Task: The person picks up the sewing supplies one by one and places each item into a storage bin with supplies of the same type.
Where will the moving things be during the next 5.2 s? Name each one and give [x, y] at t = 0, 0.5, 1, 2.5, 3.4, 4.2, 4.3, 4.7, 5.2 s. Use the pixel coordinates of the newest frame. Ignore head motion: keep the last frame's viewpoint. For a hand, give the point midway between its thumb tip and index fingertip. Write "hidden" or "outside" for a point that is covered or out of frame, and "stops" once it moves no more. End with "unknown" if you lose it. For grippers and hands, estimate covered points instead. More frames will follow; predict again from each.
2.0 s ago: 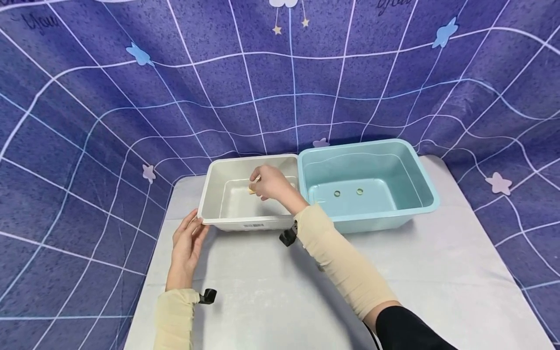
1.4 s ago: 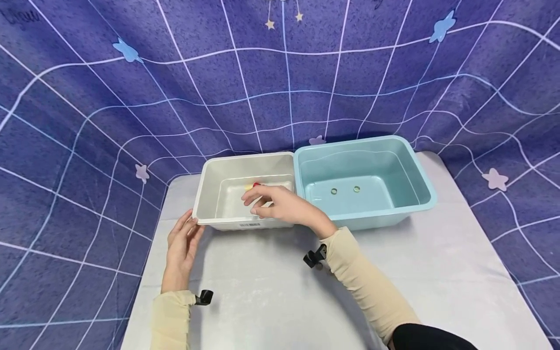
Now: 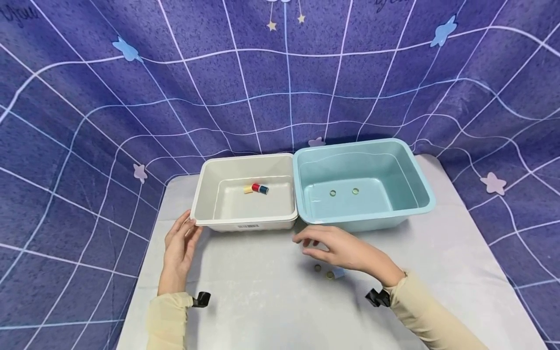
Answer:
light blue thread spool: [339, 273] [339, 273] [339, 273] [340, 275] [326, 265] [297, 251] [294, 250] [280, 237] [270, 217]
right hand: [293, 247] [321, 256] [333, 272] [332, 277] [320, 267] [292, 252] [289, 249] [276, 238] [264, 218]

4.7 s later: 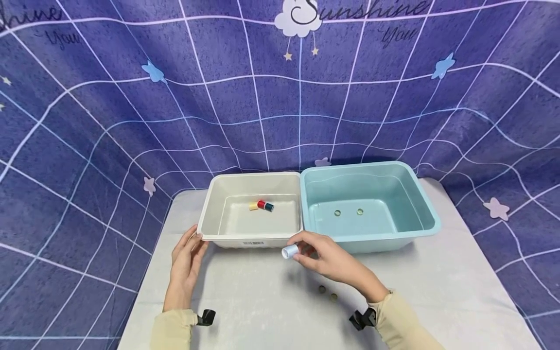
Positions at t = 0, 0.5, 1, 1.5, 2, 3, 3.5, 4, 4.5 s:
light blue thread spool: [290, 251] [280, 231] [266, 213] [258, 199] [256, 194] [264, 190] [269, 197] [272, 204] [273, 204]
right hand: [284, 252] [273, 232] [261, 214] [251, 201] [250, 195] [262, 193] [265, 194] [269, 201] [270, 203]

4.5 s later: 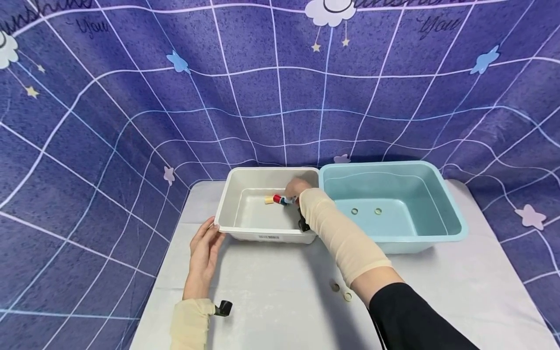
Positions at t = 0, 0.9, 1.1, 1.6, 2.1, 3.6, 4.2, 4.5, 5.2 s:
right hand: [287, 198] [288, 199] [287, 198] [287, 196] [277, 192] [279, 210] [300, 231] [304, 236] [306, 253]

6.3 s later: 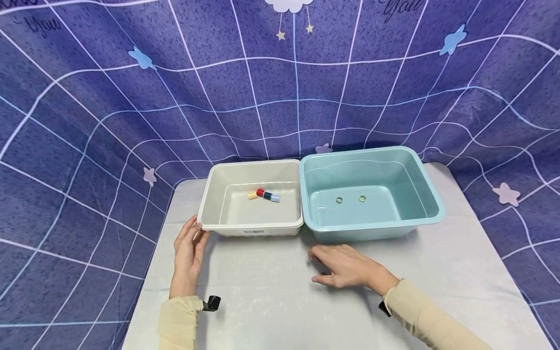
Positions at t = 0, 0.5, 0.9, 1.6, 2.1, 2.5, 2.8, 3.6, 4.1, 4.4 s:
gold ring thimble: hidden hidden hidden [322, 272] [322, 269] [322, 263] [322, 258] [339, 187] [343, 174] [344, 177]
right hand: [306, 270] [312, 275] [315, 276] [316, 277] [314, 270] [314, 267] [315, 262] [334, 192] [337, 179] [338, 183]

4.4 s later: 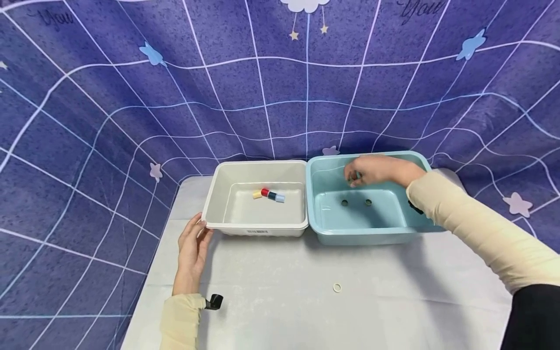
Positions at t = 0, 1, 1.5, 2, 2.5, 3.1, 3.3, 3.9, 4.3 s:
gold ring thimble: [353, 181] [348, 199] [349, 202] stops
right hand: [345, 186] [348, 204] [347, 205] [348, 200] [346, 197] [352, 209] [357, 219] [365, 247] [359, 261]

